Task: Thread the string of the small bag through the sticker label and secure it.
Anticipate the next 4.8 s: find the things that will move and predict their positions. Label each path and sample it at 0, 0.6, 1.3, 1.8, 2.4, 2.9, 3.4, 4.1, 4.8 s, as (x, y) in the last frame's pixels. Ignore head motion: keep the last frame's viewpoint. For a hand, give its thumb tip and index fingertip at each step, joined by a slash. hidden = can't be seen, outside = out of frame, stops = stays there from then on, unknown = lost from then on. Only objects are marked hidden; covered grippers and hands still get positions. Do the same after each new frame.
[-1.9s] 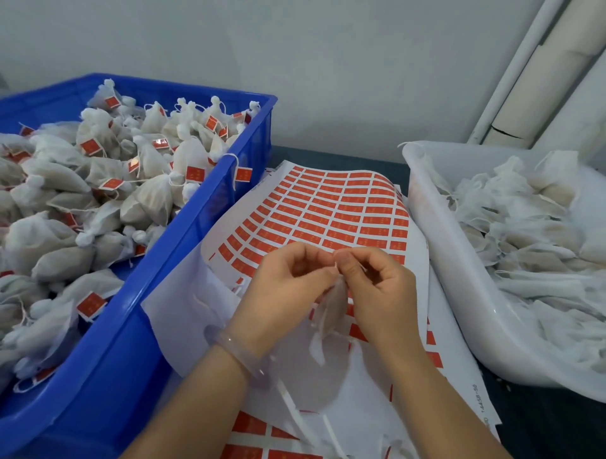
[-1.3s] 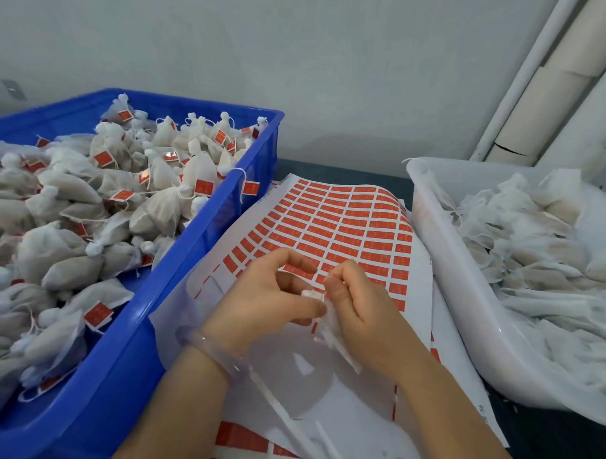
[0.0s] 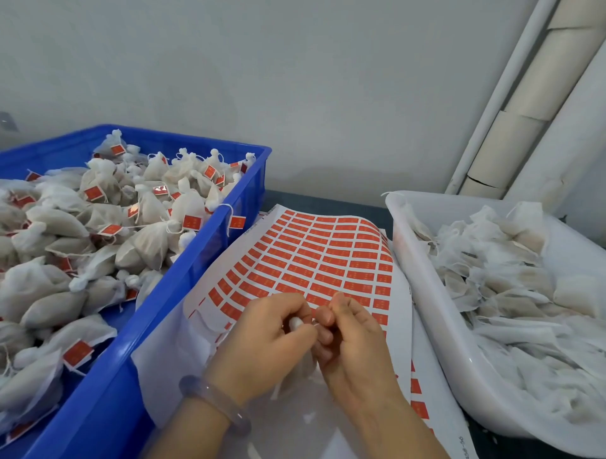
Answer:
small white drawstring bag: (299, 364) (292, 353) hidden hidden hidden hidden hidden hidden hidden
thin white scrap strip of sticker paper: hidden hidden hidden hidden hidden (321, 399) (340, 402) (347, 380) (354, 395)
left hand: (311, 319)/(313, 329) (290, 298)/(301, 308) (297, 339)/(293, 317) (289, 330)/(291, 311) (289, 325)/(290, 308) (287, 326)/(291, 311) (288, 326)/(291, 317) stops
right hand: (334, 290)/(320, 309) (333, 290)/(313, 301) (341, 378)/(333, 350) (323, 398)/(304, 384) (322, 400)/(306, 380) (326, 393)/(301, 374) (333, 380)/(332, 385) (348, 376)/(357, 383) (358, 386)/(342, 379)

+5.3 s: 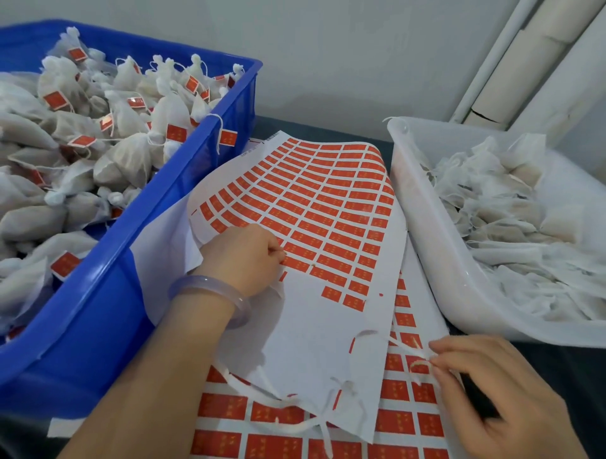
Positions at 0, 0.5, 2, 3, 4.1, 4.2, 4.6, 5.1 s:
red sticker label: (343, 298) (343, 298) (343, 298) (343, 298) (343, 298) (343, 298) (343, 298) (356, 283)
thin white scrap strip of sticker paper: (409, 350) (380, 354) stops
left hand: (286, 249)/(285, 244) (282, 248)/(279, 252) (284, 246)/(284, 240) (285, 247)/(284, 241) (289, 246)/(287, 238) (290, 244)/(287, 237) (291, 243)/(288, 235) (294, 241)/(293, 230)
right hand: (431, 367)/(429, 368) (320, 269)/(305, 264) (326, 300)/(322, 308) (323, 300)/(319, 289) (321, 298)/(321, 294) (323, 299)/(315, 292) (323, 294)/(321, 301) (341, 271)/(336, 275)

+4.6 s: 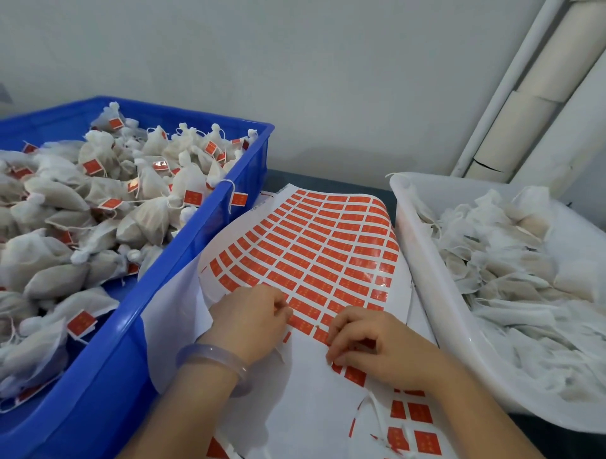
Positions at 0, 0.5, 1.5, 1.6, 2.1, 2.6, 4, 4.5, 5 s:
small white drawstring bag: hidden hidden (295, 310) (302, 310) (294, 293) (329, 221) (313, 332) (315, 339) (318, 344)
red sticker label: (347, 372) (356, 353) (363, 293) (358, 284) (313, 393) hidden (329, 274) (322, 274) (325, 279)
left hand: (296, 299)/(294, 290) (298, 298)/(298, 285) (312, 267)/(321, 265) (320, 275)/(330, 275) (298, 247)/(306, 241) (330, 132)/(348, 112) (319, 283)/(326, 262) (328, 288)/(333, 259) (332, 297)/(337, 262)
right hand: (327, 356)/(323, 365) (345, 332)/(339, 337) (371, 284)/(360, 276) (368, 270)/(356, 263) (287, 351)/(287, 348) (293, 342)/(293, 345) (339, 269)/(329, 270) (327, 280)/(322, 269) (331, 278)/(329, 266)

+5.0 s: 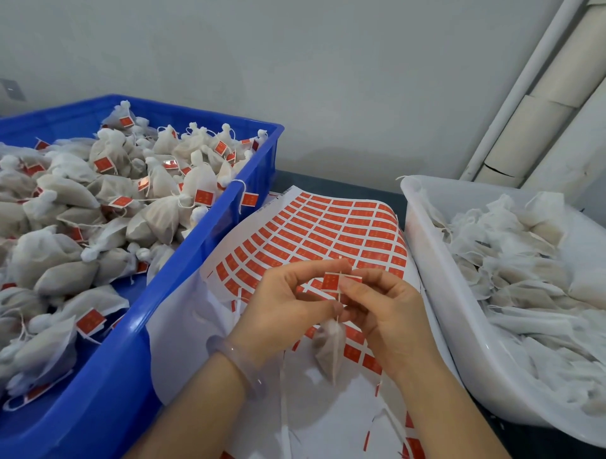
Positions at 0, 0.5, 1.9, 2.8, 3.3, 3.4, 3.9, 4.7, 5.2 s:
small white drawstring bag: (329, 348) (330, 349) (325, 342) (315, 337) (315, 336) (315, 336) (315, 338) (315, 338) (319, 332)
left hand: (344, 301)/(351, 264) (345, 303)/(357, 267) (337, 273)/(339, 257) (333, 268)/(339, 257) (333, 269)/(339, 260) (331, 268)/(339, 260) (333, 272)/(337, 259) (334, 268)/(335, 261) (337, 267)/(337, 276)

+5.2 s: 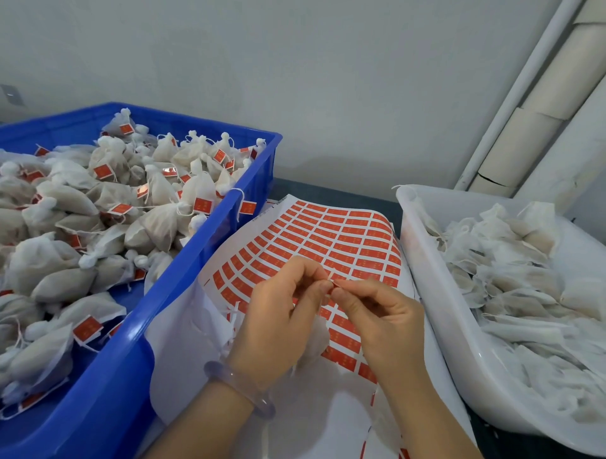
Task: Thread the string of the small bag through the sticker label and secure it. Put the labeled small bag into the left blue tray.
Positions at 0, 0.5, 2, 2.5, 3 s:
small white drawstring bag: (315, 341) (307, 331) (213, 199) (187, 237) (186, 236)
red sticker label: (333, 285) (328, 276) (288, 176) (256, 201) (231, 221)
left hand: (333, 276)/(333, 285) (319, 278)/(316, 272) (347, 364)/(332, 336) unknown
right hand: (338, 299)/(339, 285) (298, 320)/(309, 293) (234, 169)/(235, 156) (197, 207)/(205, 229) (294, 273)/(286, 262)

